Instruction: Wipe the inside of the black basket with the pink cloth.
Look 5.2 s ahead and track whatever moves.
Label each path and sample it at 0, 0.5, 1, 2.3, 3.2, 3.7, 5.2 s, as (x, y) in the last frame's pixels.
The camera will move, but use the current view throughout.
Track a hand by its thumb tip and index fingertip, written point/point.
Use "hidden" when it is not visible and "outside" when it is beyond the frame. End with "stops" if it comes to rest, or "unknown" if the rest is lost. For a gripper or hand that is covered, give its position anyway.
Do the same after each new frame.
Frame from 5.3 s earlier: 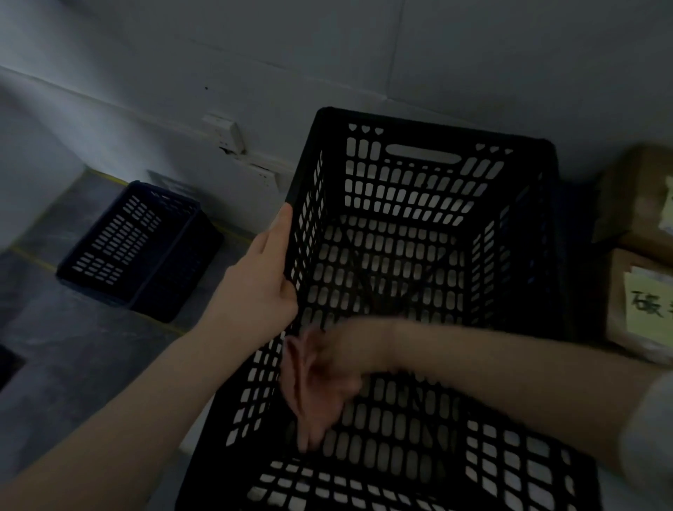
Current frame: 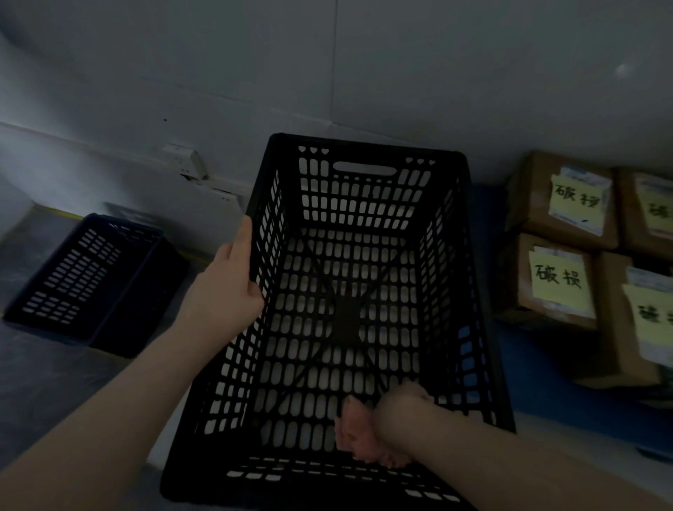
black plastic basket: (345, 321) (344, 321) (343, 317) (338, 305) stops
pink cloth: hidden hidden (376, 435) (439, 349) outside outside outside
left hand: (257, 281)/(247, 210) (254, 282)/(247, 222) (262, 301)/(263, 271) (211, 352)/(216, 282) (511, 410)/(493, 353) (672, 472)/(639, 418) outside/(431, 490)

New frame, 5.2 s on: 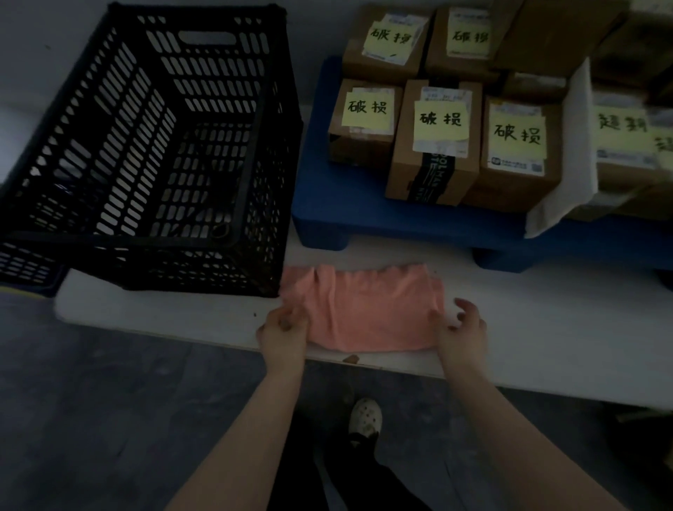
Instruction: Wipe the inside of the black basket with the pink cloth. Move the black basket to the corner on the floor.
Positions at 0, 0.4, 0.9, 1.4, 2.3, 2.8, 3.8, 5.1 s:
black plastic basket: (179, 158) (179, 158) (179, 158) (179, 158) (179, 158) (179, 158) (179, 158) (25, 186)
pink cloth: (363, 309) (366, 313) (371, 317) (383, 302) (335, 296) (325, 299) (295, 287) hidden
left hand: (302, 316)/(291, 308) (306, 321)/(298, 327) (311, 310)/(312, 305) (306, 302)/(302, 295) (302, 319)/(305, 305) (292, 318)/(290, 293) (16, 100)/(7, 47) outside
right hand: (435, 313)/(454, 305) (443, 332)/(445, 335) (447, 335)/(451, 330) (463, 331)/(464, 328) (333, 338)/(325, 317) (347, 317)/(343, 284) (229, 113)/(243, 76) (71, 153)/(60, 101)

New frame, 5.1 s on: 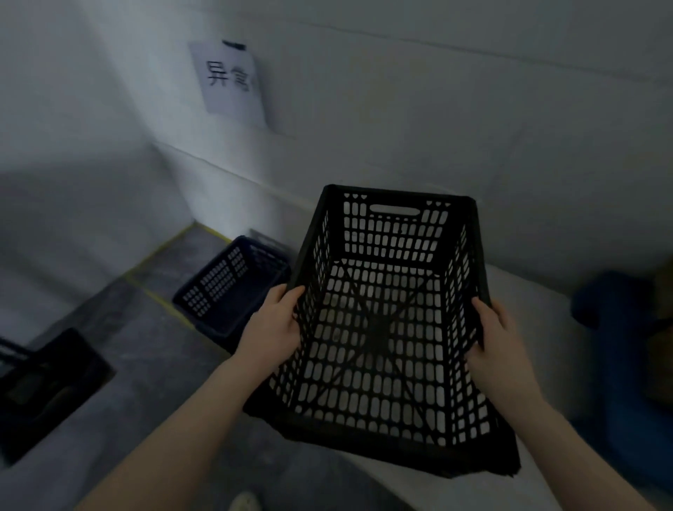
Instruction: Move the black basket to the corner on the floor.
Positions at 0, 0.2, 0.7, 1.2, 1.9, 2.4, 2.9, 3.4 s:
black plastic basket: (381, 327) (282, 301) (173, 248) (190, 238) (218, 263) stops
left hand: (294, 314)/(301, 282) (193, 293)/(207, 264) (104, 243)/(117, 228) (141, 233)/(153, 231) (184, 257)/(185, 258) (180, 262)/(185, 261) (182, 253)/(186, 248) (182, 256)/(189, 250)
right hand: (471, 340)/(475, 296) (358, 307)/(367, 268) (235, 254)/(242, 223) (231, 246)/(237, 227) (239, 275)/(247, 258) (231, 281)/(241, 265) (237, 272)/(248, 257) (236, 275)/(246, 260)

